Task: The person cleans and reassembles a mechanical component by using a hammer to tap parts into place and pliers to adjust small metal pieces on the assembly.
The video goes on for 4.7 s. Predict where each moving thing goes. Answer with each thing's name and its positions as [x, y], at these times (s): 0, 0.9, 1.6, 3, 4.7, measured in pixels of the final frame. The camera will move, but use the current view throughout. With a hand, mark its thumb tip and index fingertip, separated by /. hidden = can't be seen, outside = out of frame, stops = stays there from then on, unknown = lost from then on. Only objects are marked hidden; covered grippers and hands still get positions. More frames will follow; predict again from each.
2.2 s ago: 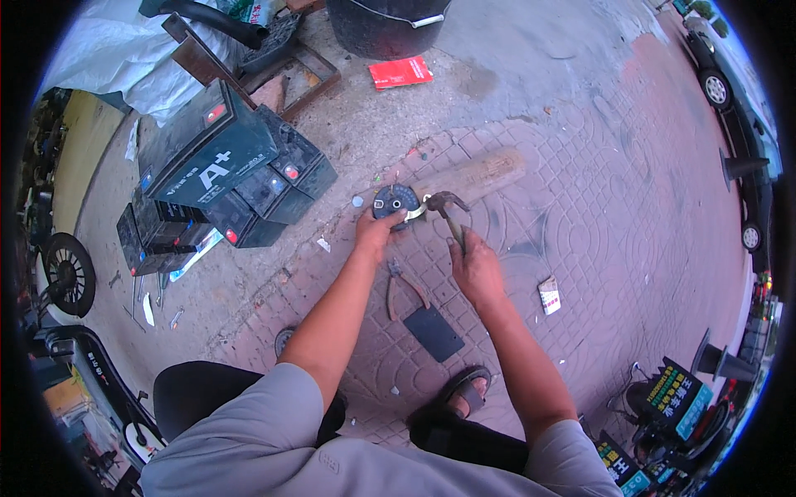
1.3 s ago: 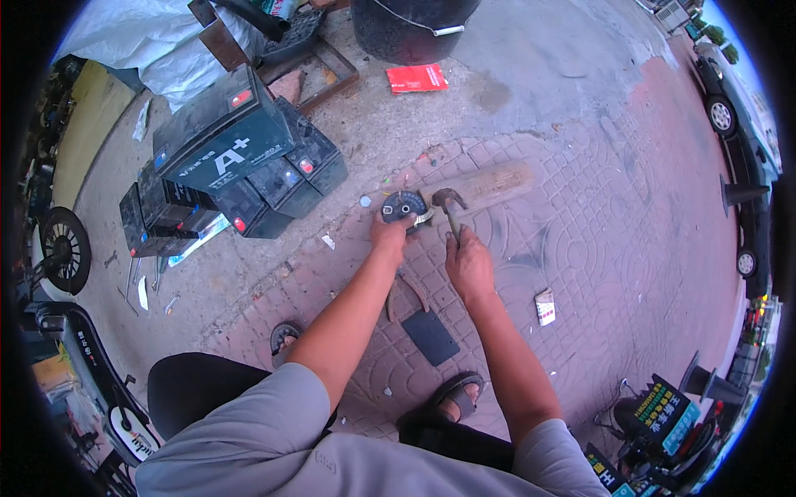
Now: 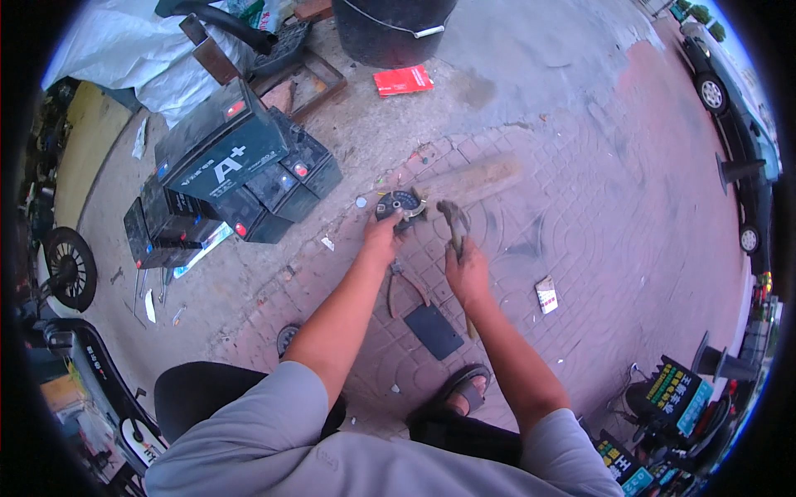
round black drum brake plate with metal lever: [399, 207] [395, 209] [423, 208] [550, 193] [471, 154]
claw hammer with wooden handle: [459, 246] [447, 302] [447, 301] [437, 321] [437, 321]
red-handled cutting pliers: [403, 285] [403, 285] [416, 277] [588, 262] [450, 281]
left hand: [397, 211]/[390, 207] [370, 200]/[403, 205] [402, 195]/[410, 186] [520, 145]/[559, 161] [464, 97]/[485, 106]
right hand: [448, 247]/[455, 246] [434, 282]/[442, 286] [405, 287]/[416, 282] [578, 226]/[558, 231] [457, 276]/[437, 269]

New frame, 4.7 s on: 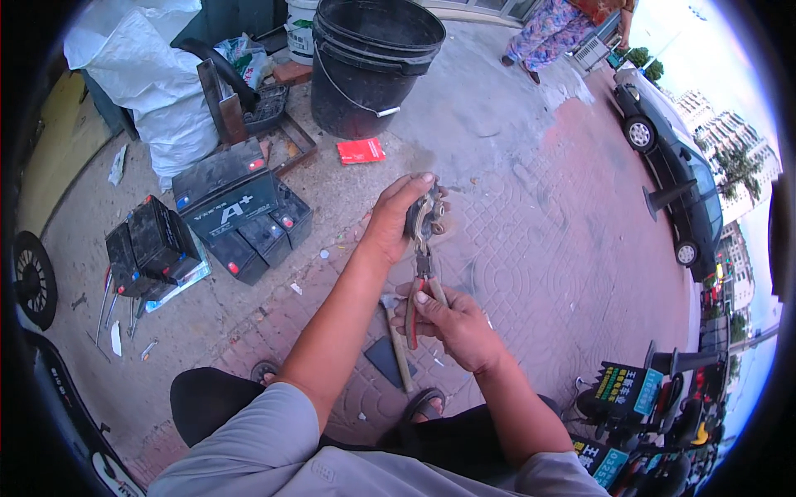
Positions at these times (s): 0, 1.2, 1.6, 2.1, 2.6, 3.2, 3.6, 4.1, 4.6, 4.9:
red-handled cutting pliers: [424, 286] [435, 284] [435, 283] [427, 291] [431, 287] [437, 286] [433, 286] [439, 285] [442, 288] [446, 285]
left hand: [424, 177]/[435, 181] [448, 189]/[443, 176] [442, 183]/[438, 169] [421, 165]/[428, 163] [431, 170]/[433, 169] [433, 173]/[438, 174] [431, 180]/[436, 182] [417, 166]/[426, 172] [438, 178]/[445, 183] [438, 180]/[445, 185]
right hand: [422, 292]/[405, 292] [422, 288]/[413, 306] [424, 286]/[411, 304] [419, 300]/[403, 298] [423, 296]/[406, 295] [424, 286]/[412, 303] [419, 284]/[408, 303] [430, 293]/[416, 297] [433, 288]/[421, 304] [431, 290]/[426, 312]

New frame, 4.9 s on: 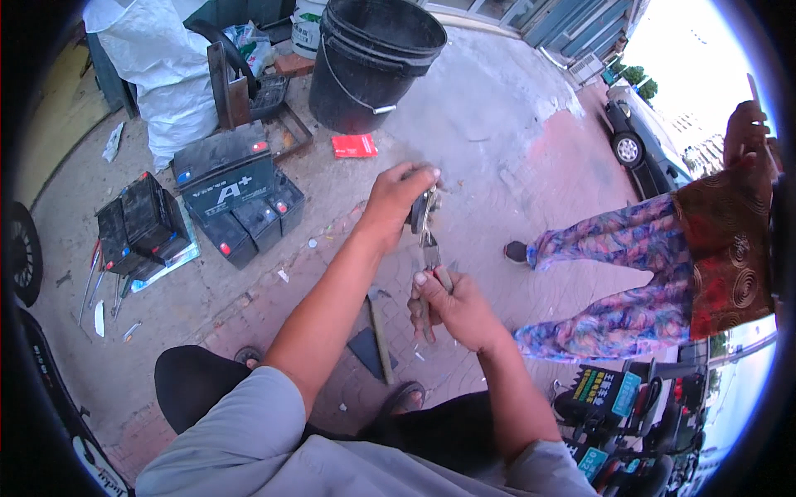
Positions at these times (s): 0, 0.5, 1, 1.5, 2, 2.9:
round black drum brake plate with metal lever: [424, 207] [373, 186] [362, 211] [358, 250] [324, 279] [312, 265]
red-handled cutting pliers: [433, 276] [396, 301] [352, 276] [352, 276] [352, 276] hidden
small white cigarette pack: [469, 322] [469, 322] [469, 322] [469, 322] [460, 309] [366, 235]
left hand: [433, 173]/[438, 179] [346, 158]/[384, 155] [343, 186]/[365, 189] [345, 228]/[357, 230] [316, 260]/[317, 259] [355, 234]/[349, 235]
right hand: [422, 275]/[416, 297] [394, 290]/[392, 304] [367, 290]/[372, 292] [406, 330]/[413, 331] [453, 326]/[462, 321] [360, 274]/[356, 272]

